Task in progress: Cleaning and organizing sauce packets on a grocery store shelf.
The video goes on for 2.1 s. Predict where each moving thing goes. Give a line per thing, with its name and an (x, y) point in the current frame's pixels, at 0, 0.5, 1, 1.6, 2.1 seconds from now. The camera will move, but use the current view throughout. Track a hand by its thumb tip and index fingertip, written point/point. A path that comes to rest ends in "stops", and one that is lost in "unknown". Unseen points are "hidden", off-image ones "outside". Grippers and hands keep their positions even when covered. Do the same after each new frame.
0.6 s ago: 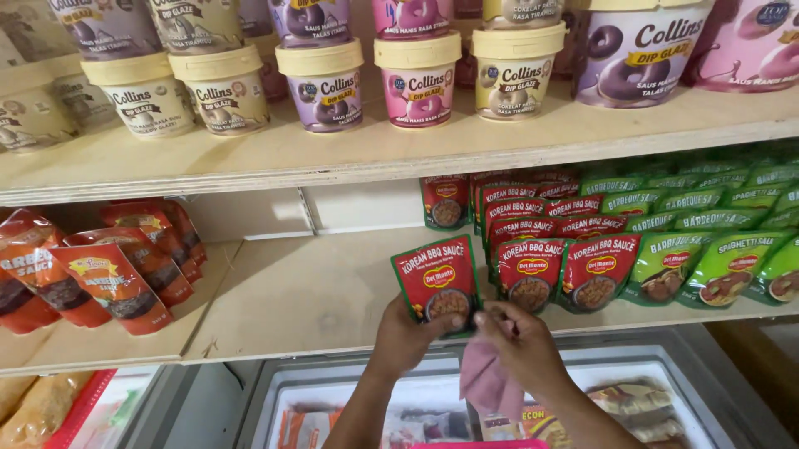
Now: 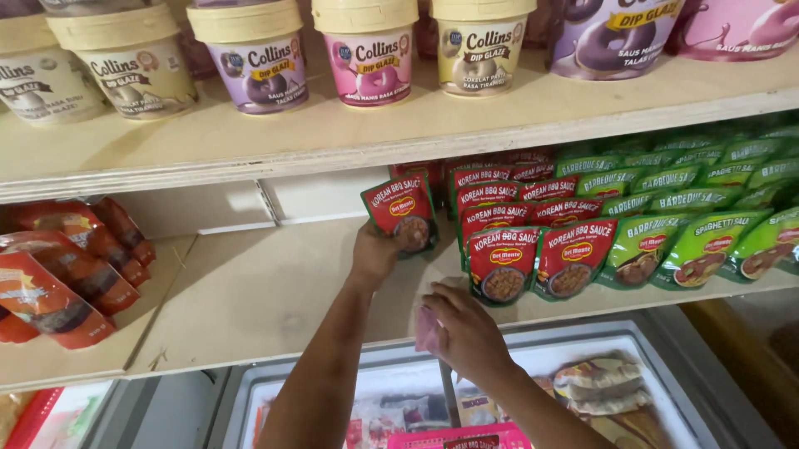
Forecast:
red Korean BBQ sauce pouch: (401, 212) (419, 202) (419, 203) (417, 203) (417, 197)
pink cleaning cloth: (428, 331) (428, 335) (430, 339) (428, 339) (462, 369)
left hand: (417, 233)/(412, 221) (424, 214)/(421, 202) (414, 230)/(397, 219) (432, 229)/(393, 213) (456, 272)/(432, 247)
right hand: (439, 330)/(428, 302) (436, 328)/(427, 301) (441, 332)/(426, 307) (435, 331)/(427, 307) (479, 373)/(468, 361)

